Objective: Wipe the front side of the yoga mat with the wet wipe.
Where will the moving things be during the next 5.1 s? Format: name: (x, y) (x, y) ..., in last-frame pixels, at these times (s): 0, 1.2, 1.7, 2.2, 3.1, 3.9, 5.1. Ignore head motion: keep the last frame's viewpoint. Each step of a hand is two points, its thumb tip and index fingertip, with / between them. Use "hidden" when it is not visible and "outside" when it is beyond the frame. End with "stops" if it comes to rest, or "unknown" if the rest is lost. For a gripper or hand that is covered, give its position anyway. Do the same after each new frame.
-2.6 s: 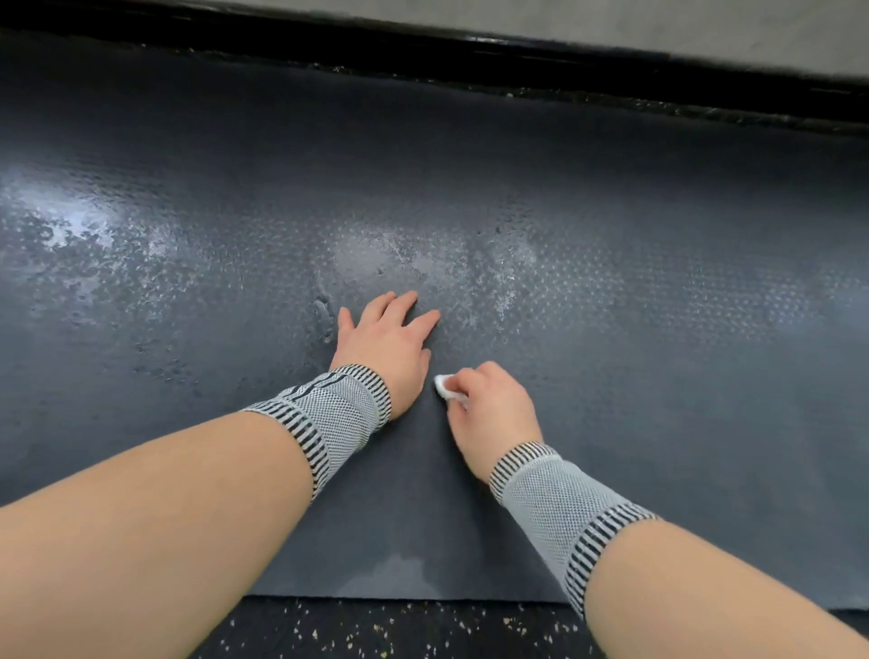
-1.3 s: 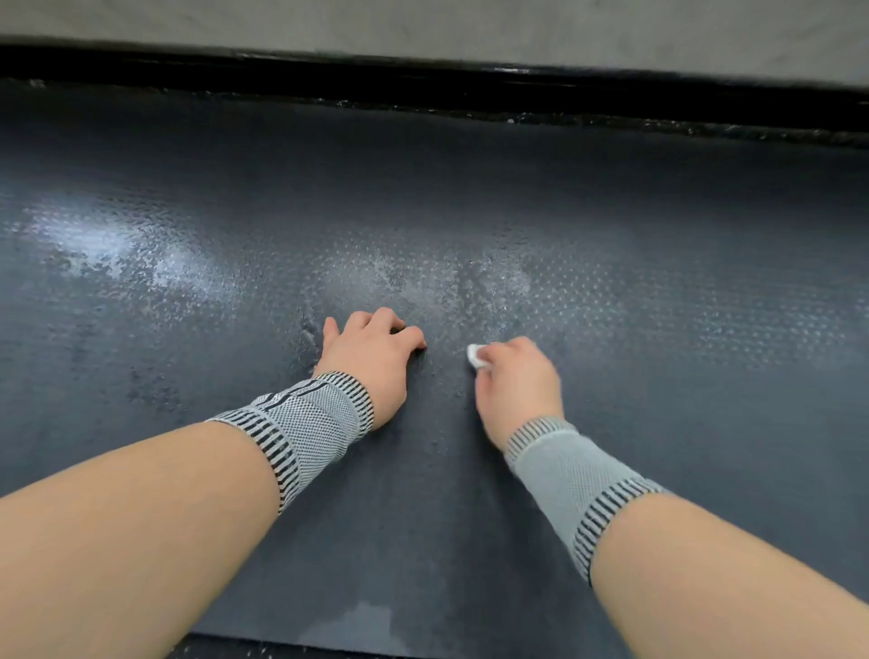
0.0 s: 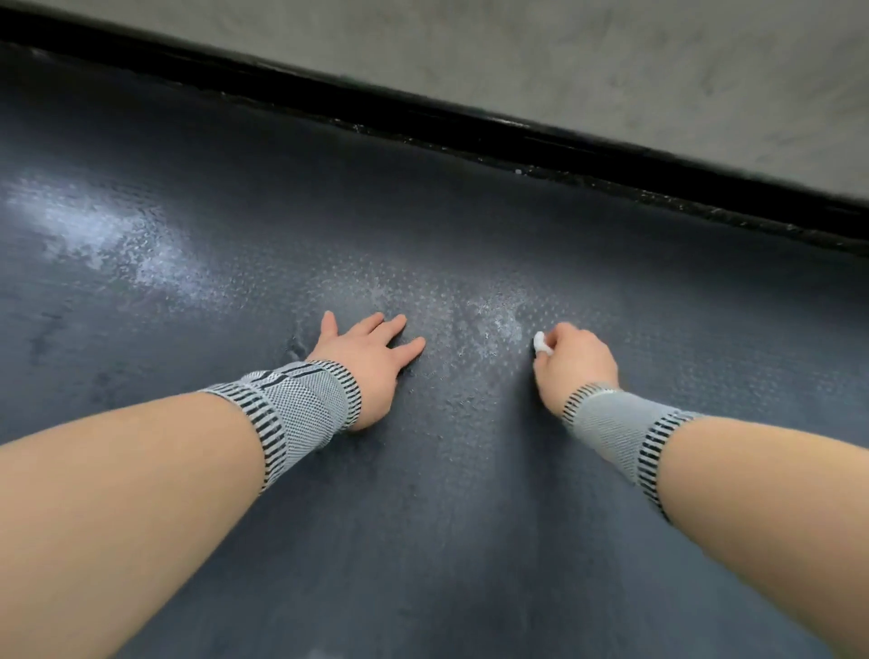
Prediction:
white wet wipe: (542, 344) (449, 344) (500, 292) (524, 264) (449, 267) (484, 208) (482, 168)
left hand: (390, 373)/(421, 329) (412, 328)/(435, 295) (418, 323)/(435, 296) (426, 276)/(430, 233) (435, 284)/(428, 228) stops
right hand: (546, 341)/(550, 342) (466, 340)/(454, 333) (514, 290)/(511, 285) (534, 265)/(532, 262) (458, 265)/(451, 262) (492, 209)/(490, 210) (486, 166)/(485, 162)

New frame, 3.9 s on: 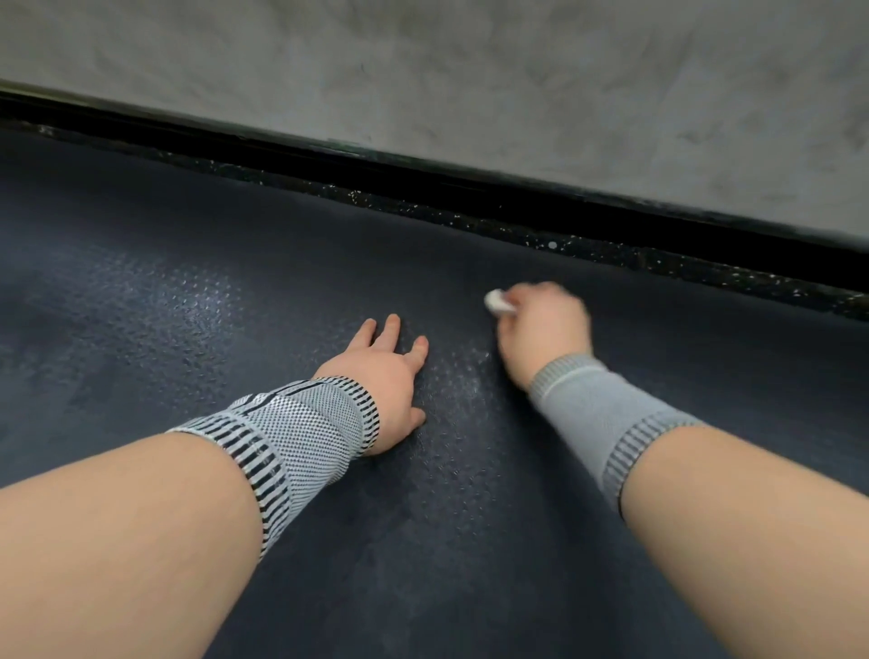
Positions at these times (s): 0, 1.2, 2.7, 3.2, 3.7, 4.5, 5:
white wet wipe: (498, 302) (500, 245) (485, 390) (504, 358) (485, 393) (479, 487) (456, 515)
left hand: (424, 406)/(426, 326) (424, 407)/(426, 328) (386, 414)/(385, 340) (366, 488)/(367, 386) (362, 488)/(359, 411) (310, 591)/(324, 487) outside/(299, 569)
right hand: (507, 306)/(507, 302) (504, 244)/(507, 235) (494, 384)/(479, 373) (522, 359)/(514, 346) (498, 402)/(496, 394) (497, 495)/(485, 477) (470, 518)/(464, 499)

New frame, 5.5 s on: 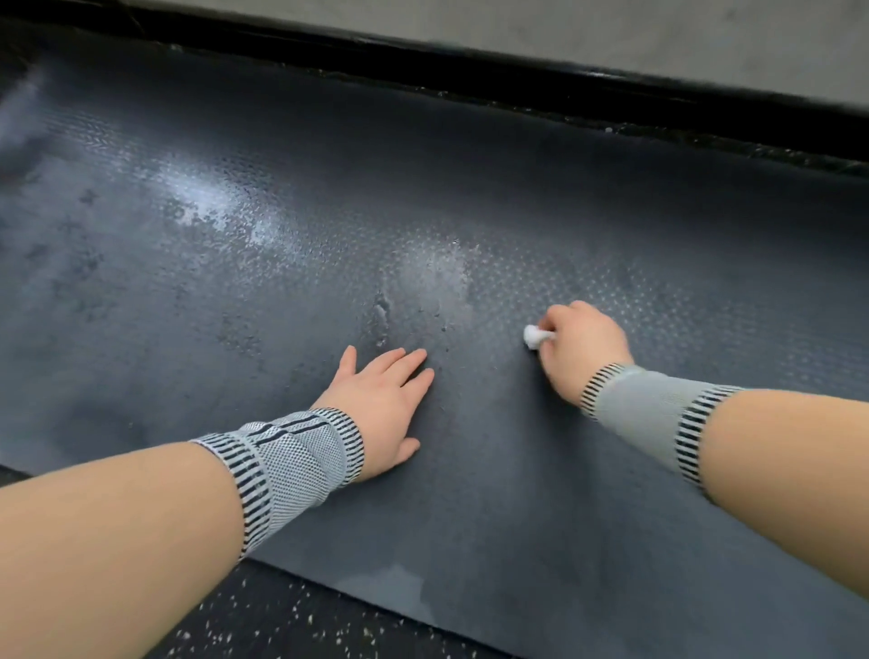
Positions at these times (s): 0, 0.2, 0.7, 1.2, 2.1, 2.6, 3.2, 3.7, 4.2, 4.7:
white wet wipe: (536, 336) (445, 428) (442, 483) (438, 524) (401, 573) (484, 640) (528, 563) (488, 404) (476, 391) (490, 366)
left hand: (421, 435)/(431, 359) (421, 442)/(429, 365) (406, 499)/(414, 407) (392, 538)/(408, 435) (349, 595)/(380, 486) (347, 599)/(385, 493) (379, 558)/(403, 460) (477, 385)/(473, 389) (464, 399)/(474, 373) (484, 359)/(483, 350)
right hand: (546, 334)/(542, 329) (451, 423)/(444, 412) (455, 477)/(440, 466) (453, 516)/(442, 505) (418, 582)/(408, 571) (501, 634)/(480, 635) (535, 554)/(516, 558) (492, 385)/(477, 390) (474, 393)/(481, 380) (479, 330)/(487, 338)

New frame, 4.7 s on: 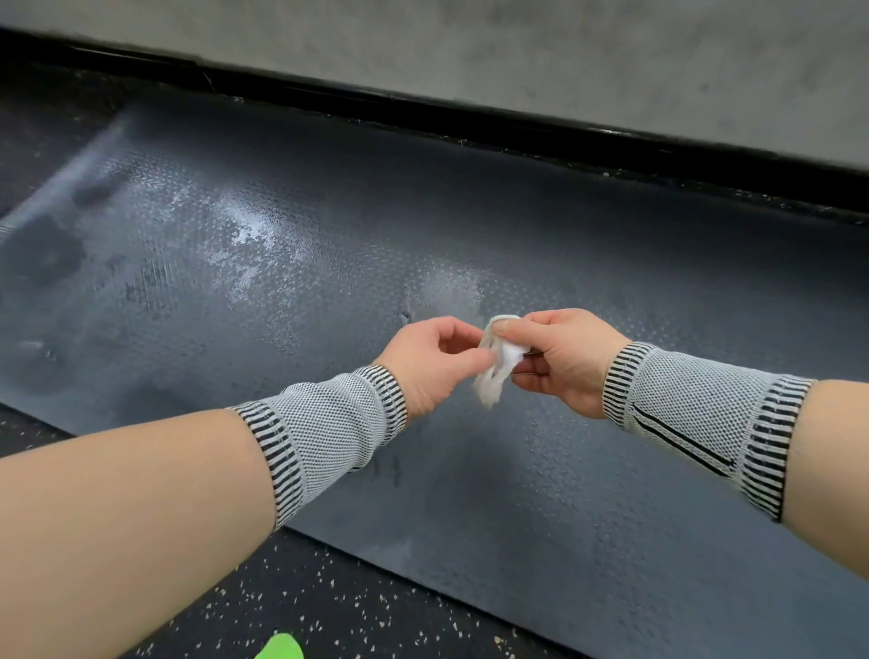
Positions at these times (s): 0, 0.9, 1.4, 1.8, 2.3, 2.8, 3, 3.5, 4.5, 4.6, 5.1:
white wet wipe: (498, 359) (529, 336) (469, 349) (470, 322) (493, 342) (477, 338) (486, 337) (476, 324) (479, 315) (473, 311) (473, 322)
left hand: (493, 353)/(492, 345) (424, 332)/(427, 326) (469, 327)/(471, 342) (402, 286)/(435, 312) (388, 295)/(396, 322) (431, 275)/(479, 318) (455, 309)/(473, 319) (467, 305)/(476, 300) (438, 286)/(470, 339) (424, 275)/(480, 328) (450, 286)/(479, 302)
right hand: (490, 328)/(496, 335) (503, 280)/(508, 299) (470, 327)/(470, 324) (523, 301)/(510, 291) (497, 285)/(498, 306) (470, 300)/(444, 304) (477, 301)/(460, 302) (484, 314)/(471, 348) (481, 321)/(456, 279) (474, 323)/(445, 278) (491, 337)/(487, 321)

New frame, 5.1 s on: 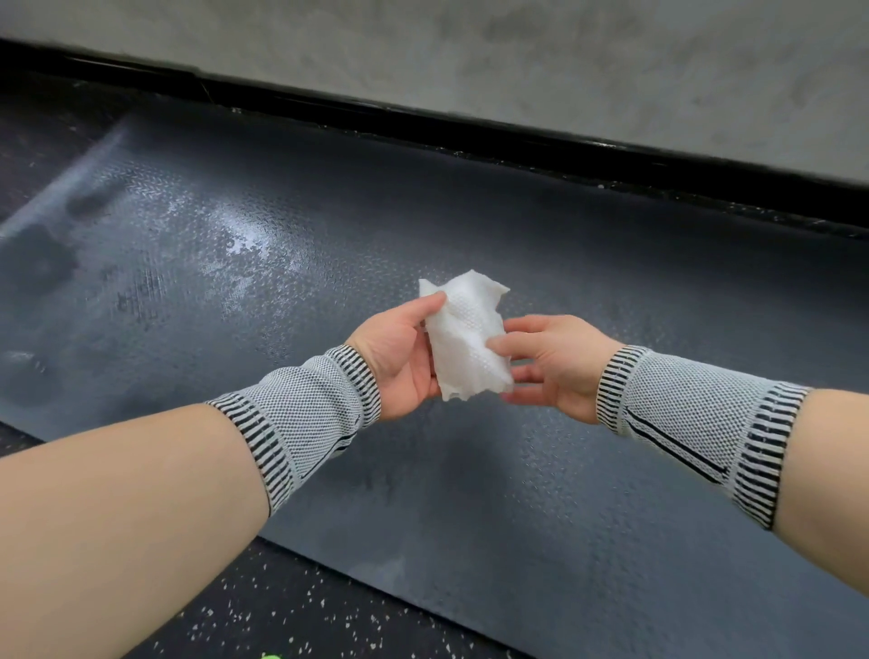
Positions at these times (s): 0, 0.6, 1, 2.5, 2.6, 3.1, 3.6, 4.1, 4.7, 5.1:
white wet wipe: (467, 336) (485, 331) (480, 338) (410, 597) (358, 574) (362, 499) (406, 420) (430, 475) (359, 551) (365, 539)
left hand: (443, 300)/(473, 315) (466, 338)/(459, 343) (468, 337)/(449, 344) (308, 527)/(336, 482) (309, 523)/(335, 475) (292, 532)/(318, 480) (313, 516)/(341, 463) (345, 500)/(370, 434) (329, 474)/(350, 415) (349, 448)/(377, 393)
right hand: (485, 351)/(482, 334) (499, 316)/(513, 326) (491, 328)/(496, 311) (454, 603)/(433, 601) (389, 585)/(373, 574) (392, 520)/(375, 514) (423, 431)/(406, 420) (444, 479)/(427, 465) (364, 541)/(353, 540) (386, 549)/(364, 543)

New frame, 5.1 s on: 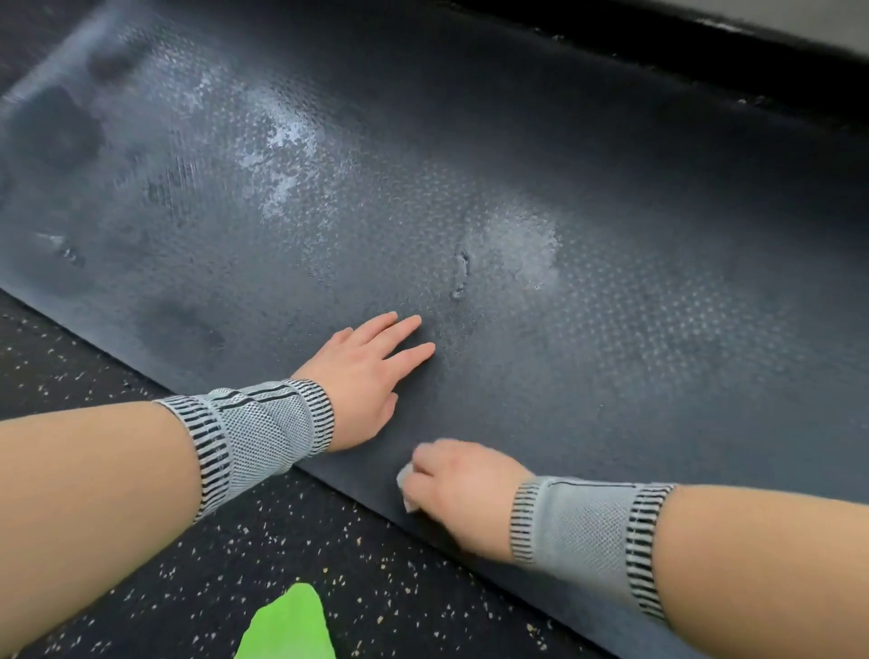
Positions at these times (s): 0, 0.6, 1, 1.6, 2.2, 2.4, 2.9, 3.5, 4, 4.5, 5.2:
white wet wipe: (407, 486) (471, 388) (453, 380) (533, 302) (596, 249) (482, 311) (496, 282) (610, 203) (593, 188) (524, 204) (626, 129)
left hand: (396, 387)/(431, 331) (427, 358)/(442, 334) (439, 333)/(453, 290) (445, 316)/(453, 295) (449, 308)/(457, 252) (462, 293)/(464, 238) (466, 269)/(468, 245) (472, 252)/(474, 219) (494, 200)/(497, 136) (517, 213)/(501, 140) (515, 216)/(500, 142)
right hand: (430, 501)/(406, 491) (492, 388)/(468, 380) (467, 390)/(446, 379) (557, 304)/(543, 297) (612, 254)/(609, 247) (491, 311)/(479, 300) (508, 280)/(497, 275) (627, 202)/(626, 199) (606, 190)/(601, 187) (536, 204)/(527, 196) (637, 124)/(637, 122)

